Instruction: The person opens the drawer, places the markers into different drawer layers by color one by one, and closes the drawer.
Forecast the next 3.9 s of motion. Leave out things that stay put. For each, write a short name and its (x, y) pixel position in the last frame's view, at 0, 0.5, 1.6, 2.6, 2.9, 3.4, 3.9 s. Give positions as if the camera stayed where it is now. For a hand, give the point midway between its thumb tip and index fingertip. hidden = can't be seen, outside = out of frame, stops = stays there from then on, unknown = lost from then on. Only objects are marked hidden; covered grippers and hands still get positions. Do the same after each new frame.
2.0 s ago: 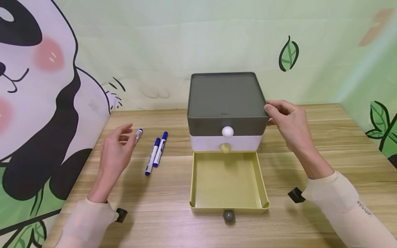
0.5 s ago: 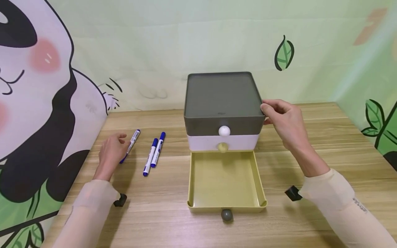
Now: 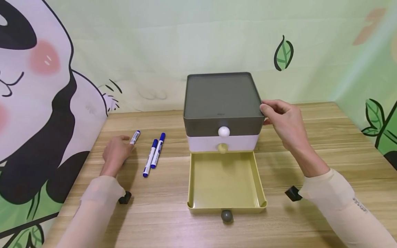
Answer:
white marker with blue cap: (131, 145) (131, 146) (128, 145) (136, 144) (139, 145) (152, 149) (165, 160)
left hand: (135, 140) (136, 142) (133, 139) (140, 138) (142, 140) (155, 146) (167, 154)

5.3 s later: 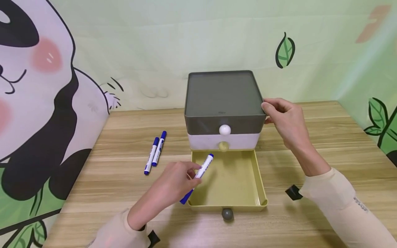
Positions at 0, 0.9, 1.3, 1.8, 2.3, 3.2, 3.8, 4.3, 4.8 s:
white marker with blue cap: (197, 178) (202, 176) (207, 180) stops
left hand: (200, 172) (203, 171) (202, 166) (189, 156) (167, 146) (154, 146) (151, 151) (150, 154) (149, 155)

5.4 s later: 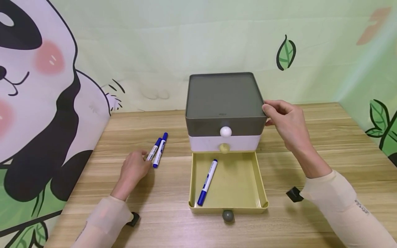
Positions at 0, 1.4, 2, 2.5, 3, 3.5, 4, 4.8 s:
white marker with blue cap: (151, 155) (146, 152) (148, 152) (154, 157) (163, 158) (172, 164) (185, 172) (205, 178)
left hand: (149, 155) (148, 154) (149, 154) (156, 158) (161, 163) (170, 168) (181, 176) (199, 180)

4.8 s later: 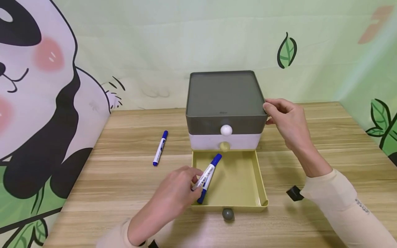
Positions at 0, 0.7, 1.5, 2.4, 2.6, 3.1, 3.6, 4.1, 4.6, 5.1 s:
white marker with blue cap: (205, 176) (220, 176) (219, 175) (227, 184) stops
left hand: (199, 178) (212, 178) (213, 174) (208, 167) (201, 163) (182, 153) (171, 145) (165, 139) (161, 138) (161, 139)

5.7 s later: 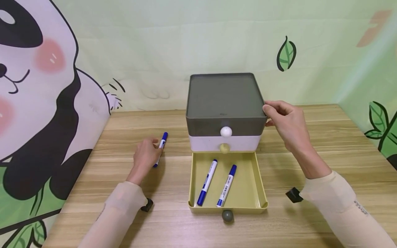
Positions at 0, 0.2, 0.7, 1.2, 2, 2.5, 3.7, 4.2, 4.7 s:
white marker with blue cap: (161, 149) (161, 150) (160, 150) (161, 150) (159, 151) (158, 150) (162, 149) (167, 155) (175, 160)
left hand: (161, 143) (162, 144) (162, 146) (162, 146) (161, 147) (161, 146) (165, 146) (170, 151) (178, 156)

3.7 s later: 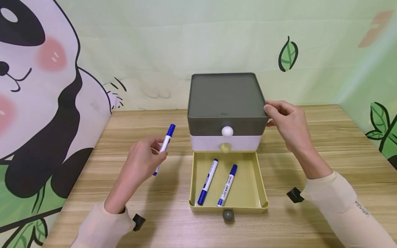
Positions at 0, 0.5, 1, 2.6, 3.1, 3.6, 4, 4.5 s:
white marker with blue cap: (164, 149) (169, 154) (177, 160) (217, 178) (217, 180) (217, 181) (222, 185) (222, 185)
left hand: (166, 145) (171, 151) (180, 155) (215, 173) (216, 174) (216, 172) (217, 174) (219, 187)

